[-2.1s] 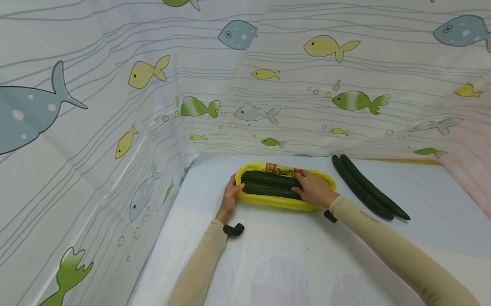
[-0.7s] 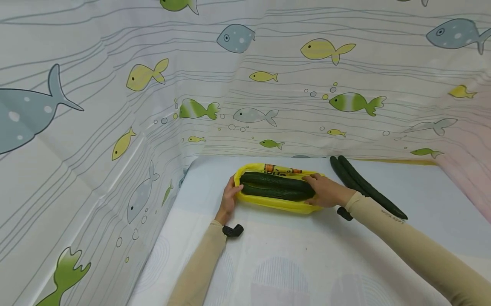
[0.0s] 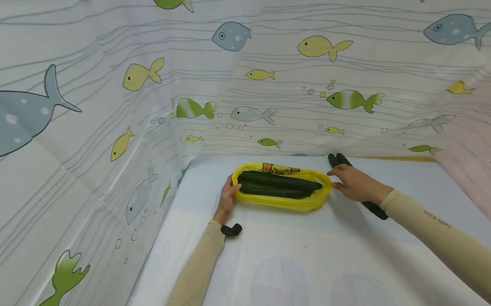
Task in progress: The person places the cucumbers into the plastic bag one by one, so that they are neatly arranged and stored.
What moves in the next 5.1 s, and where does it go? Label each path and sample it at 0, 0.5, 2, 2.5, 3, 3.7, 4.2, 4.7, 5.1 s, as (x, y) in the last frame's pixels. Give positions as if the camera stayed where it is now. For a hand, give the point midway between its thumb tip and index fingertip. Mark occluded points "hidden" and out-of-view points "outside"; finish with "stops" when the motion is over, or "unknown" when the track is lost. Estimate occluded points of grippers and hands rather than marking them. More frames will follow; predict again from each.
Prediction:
long dark green cucumber: (367, 184) (367, 184) (368, 186) (368, 186) (371, 183) (374, 180) (380, 173) (370, 168) (357, 162)
right hand: (326, 182) (360, 182) (384, 202) (388, 203) unknown

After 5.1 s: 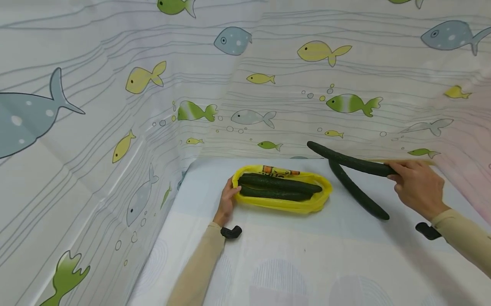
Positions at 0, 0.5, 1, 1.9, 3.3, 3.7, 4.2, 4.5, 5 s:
long dark green cucumber: (356, 164) (337, 164) (316, 174) (280, 187) stops
right hand: (388, 170) (368, 168) (348, 176) (308, 186) (296, 195) stops

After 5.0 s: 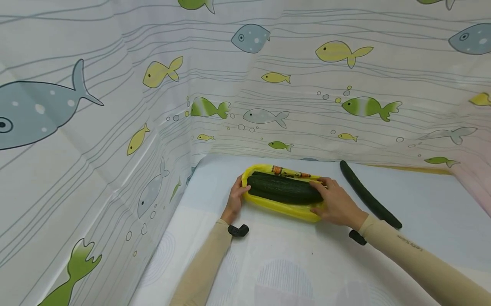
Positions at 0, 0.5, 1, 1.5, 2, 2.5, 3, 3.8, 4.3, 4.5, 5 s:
curved dark green cucumber: (367, 197) (367, 197) (367, 197) (369, 199) (367, 199) (367, 198) (366, 198) (365, 197) (364, 198) (364, 198) (355, 193)
right hand: (307, 197) (332, 190) (370, 201) (383, 214) (380, 215) (382, 214) (384, 217) (387, 218) (381, 214) (380, 213) (377, 207)

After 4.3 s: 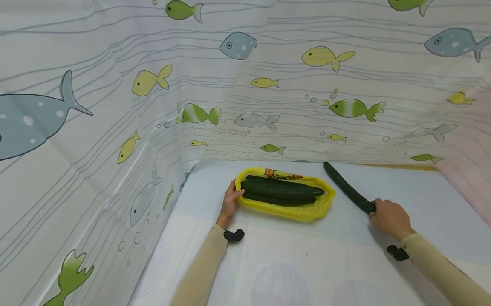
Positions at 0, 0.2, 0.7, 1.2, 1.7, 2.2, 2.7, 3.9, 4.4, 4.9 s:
curved dark green cucumber: (354, 196) (354, 196) (345, 192) (343, 181) (330, 172) (312, 172) (298, 179) (280, 182) stops
right hand: (371, 211) (370, 210) (367, 204) (366, 191) (355, 182) (339, 180) (328, 181) (304, 182) (299, 184) (297, 188)

